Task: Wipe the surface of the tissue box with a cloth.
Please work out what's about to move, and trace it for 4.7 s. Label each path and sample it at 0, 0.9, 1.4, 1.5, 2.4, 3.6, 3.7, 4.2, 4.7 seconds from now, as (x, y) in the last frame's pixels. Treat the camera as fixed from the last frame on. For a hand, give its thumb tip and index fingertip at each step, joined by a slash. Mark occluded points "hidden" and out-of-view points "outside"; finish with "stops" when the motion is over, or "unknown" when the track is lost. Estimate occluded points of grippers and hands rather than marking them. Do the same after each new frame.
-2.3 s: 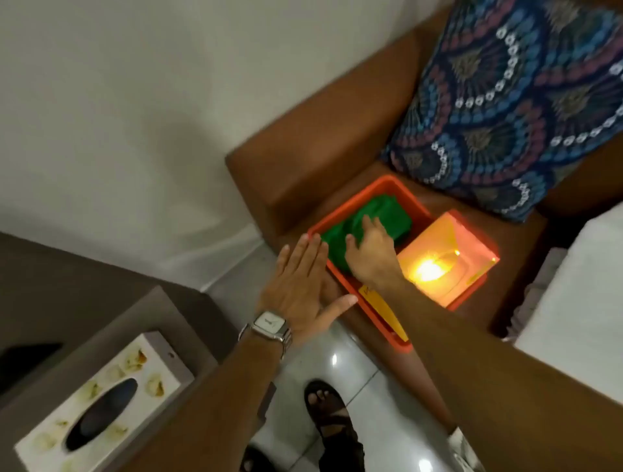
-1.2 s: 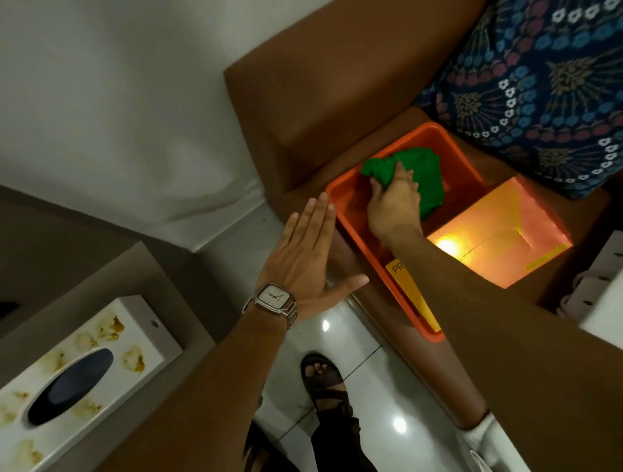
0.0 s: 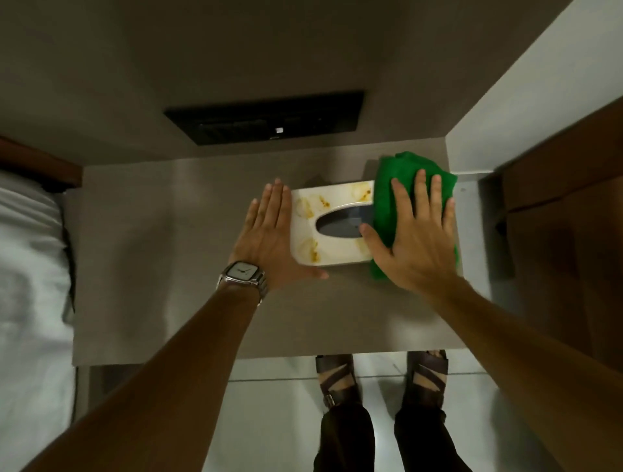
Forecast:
green cloth: (411, 206) (417, 202) (418, 201) (408, 198) (356, 217) (309, 216) (321, 211) (315, 216) (368, 212)
white tissue box lid with oval slot: (355, 221) (361, 220) (361, 220) (358, 219) (366, 216) stops
left hand: (327, 275)/(285, 186) (324, 267)/(288, 189) (326, 266)/(288, 190) (327, 267)/(289, 190) (330, 254)/(285, 184) (330, 216)/(316, 182) (351, 209)/(334, 176) (352, 219)/(335, 185) (347, 239)/(289, 173)
right hand: (366, 223)/(397, 185) (397, 212)/(410, 178) (397, 212)/(411, 179) (377, 204)/(395, 171) (390, 189)/(393, 163) (426, 186)/(428, 163) (427, 186)/(430, 162) (428, 187)/(430, 164) (351, 195)/(364, 166)

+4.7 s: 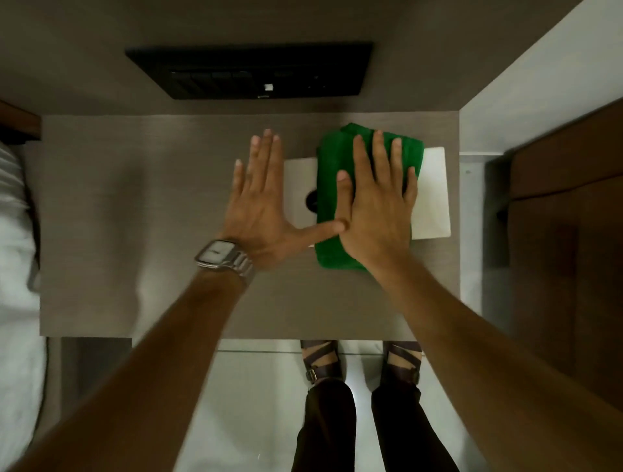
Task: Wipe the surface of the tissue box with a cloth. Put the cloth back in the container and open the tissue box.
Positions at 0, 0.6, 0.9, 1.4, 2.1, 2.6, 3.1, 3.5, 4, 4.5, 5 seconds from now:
green cloth: (364, 193) (424, 188) (360, 196) (356, 192) (435, 187) outside outside outside outside outside outside
white tissue box lid with oval slot: (365, 198) (356, 199) (363, 200) (363, 199) (348, 200) (348, 200) (348, 200) (348, 200) (348, 200) (348, 200) (354, 201)
left hand: (337, 222)/(277, 141) (317, 256)/(286, 157) (318, 255)/(283, 159) (324, 257)/(284, 160) (353, 270)/(314, 156) outside outside outside outside (468, 218)/(428, 134) (305, 204)/(288, 215)
right hand: (347, 172)/(364, 139) (405, 175)/(433, 138) (339, 192)/(352, 149) (321, 197)/(337, 153) (470, 182)/(493, 149) outside outside outside outside (510, 174)/(509, 159) (402, 193)/(424, 199)

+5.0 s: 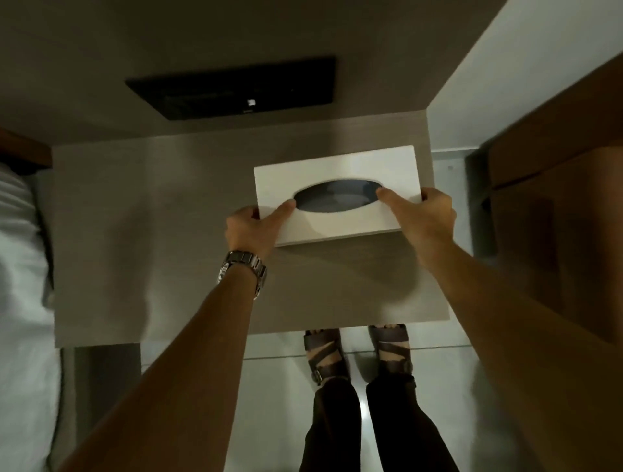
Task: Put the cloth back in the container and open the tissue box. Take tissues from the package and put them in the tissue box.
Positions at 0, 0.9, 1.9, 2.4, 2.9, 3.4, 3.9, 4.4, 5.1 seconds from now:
white tissue box lid with oval slot: (337, 196) (342, 196) (352, 200) (360, 285) (356, 279) (431, 289) (431, 289) hidden hidden
left hand: (293, 201)/(279, 214) (304, 193)/(273, 209) (308, 204)/(279, 218) (317, 283)/(293, 290) (312, 273)/(288, 283) (601, 233)/(557, 193) outside outside outside
right hand: (379, 184)/(402, 190) (381, 190)/(412, 186) (403, 196)/(432, 194) (403, 275)/(431, 264) (390, 266)/(424, 257) outside outside outside outside

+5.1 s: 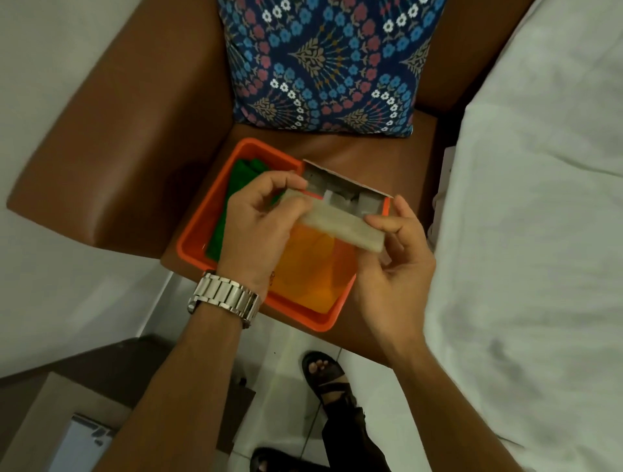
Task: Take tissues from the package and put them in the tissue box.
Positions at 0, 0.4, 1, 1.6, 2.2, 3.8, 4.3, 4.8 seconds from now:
orange cardboard tissue package: (321, 243) (322, 241) (316, 238) (323, 249) (329, 274) (289, 260) stops
stack of white tissues: hidden (327, 223) (327, 223) (325, 236) hidden (378, 177) (134, 400) outside
left hand: (309, 198)/(310, 194) (293, 221)/(307, 182) (309, 216)/(292, 185) (301, 199)/(313, 148) (315, 193)/(329, 148) (243, 136)/(273, 148) (79, 388)/(109, 354) outside
right hand: (358, 238)/(361, 221) (369, 216)/(369, 186) (371, 212)/(379, 194) (348, 226)/(336, 201) (330, 223)/(326, 198) (422, 175)/(439, 146) (196, 329)/(188, 307) outside

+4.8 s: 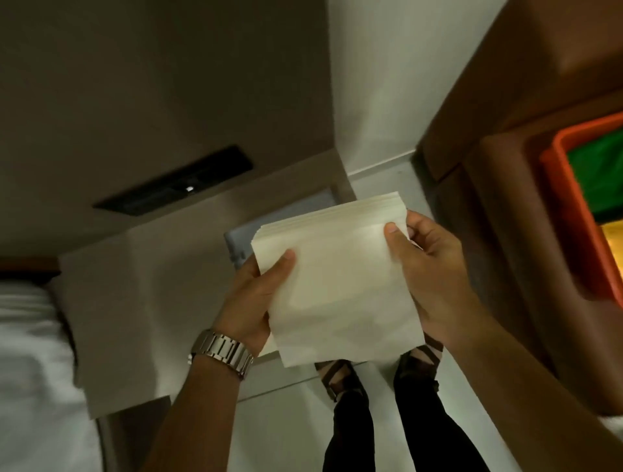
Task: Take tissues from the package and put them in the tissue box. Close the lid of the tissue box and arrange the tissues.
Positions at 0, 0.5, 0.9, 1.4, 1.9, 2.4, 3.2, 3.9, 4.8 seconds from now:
white tissue box lid with oval slot: (269, 346) (269, 346) (269, 346) (269, 346) (269, 346) (269, 346) (295, 302) (261, 251) (275, 235)
stack of white tissues: (336, 268) (270, 238) (281, 242) (282, 241) (271, 242) (281, 241) (276, 241) stops
left hand: (288, 256)/(291, 244) (240, 238)/(242, 231) (255, 247)/(254, 246) (256, 244)/(246, 249) (283, 274)/(269, 265) (249, 239)/(243, 237) (235, 304)/(250, 318) (200, 261)/(222, 263) (217, 257)/(233, 257)
right hand: (385, 226)/(376, 217) (306, 217)/(306, 202) (315, 222)/(320, 211) (322, 241)/(315, 211) (299, 230)/(301, 223) (311, 208)/(317, 207) (360, 262)/(357, 273) (341, 208)/(338, 226) (340, 204)/(335, 214)

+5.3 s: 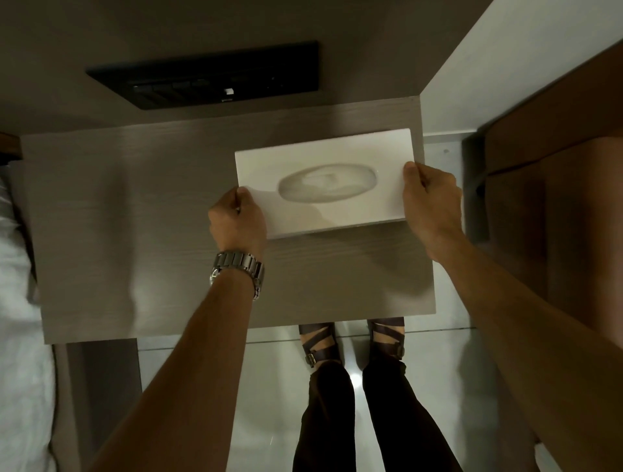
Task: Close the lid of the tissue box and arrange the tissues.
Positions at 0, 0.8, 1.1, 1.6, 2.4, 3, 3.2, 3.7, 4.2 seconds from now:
white tissue box lid with oval slot: (327, 183) (327, 182) (326, 185) (331, 195) stops
stack of white tissues: (327, 183) (327, 182) (326, 185) (331, 195) (331, 196) (314, 197) (313, 197) (314, 193) (318, 190)
left hand: (239, 195)/(258, 206) (238, 195)/(253, 213) (243, 191)/(258, 208) (248, 191)/(260, 208) (255, 191)/(258, 203) (331, 239)/(275, 162) (332, 239)/(274, 161) stops
right hand: (413, 163)/(399, 177) (411, 155)/(399, 169) (405, 159)/(396, 170) (411, 180)/(402, 192) (408, 174)/(410, 172) (321, 199)/(329, 185) (324, 198)/(330, 190) (329, 181)/(331, 178) (329, 195)/(342, 167)

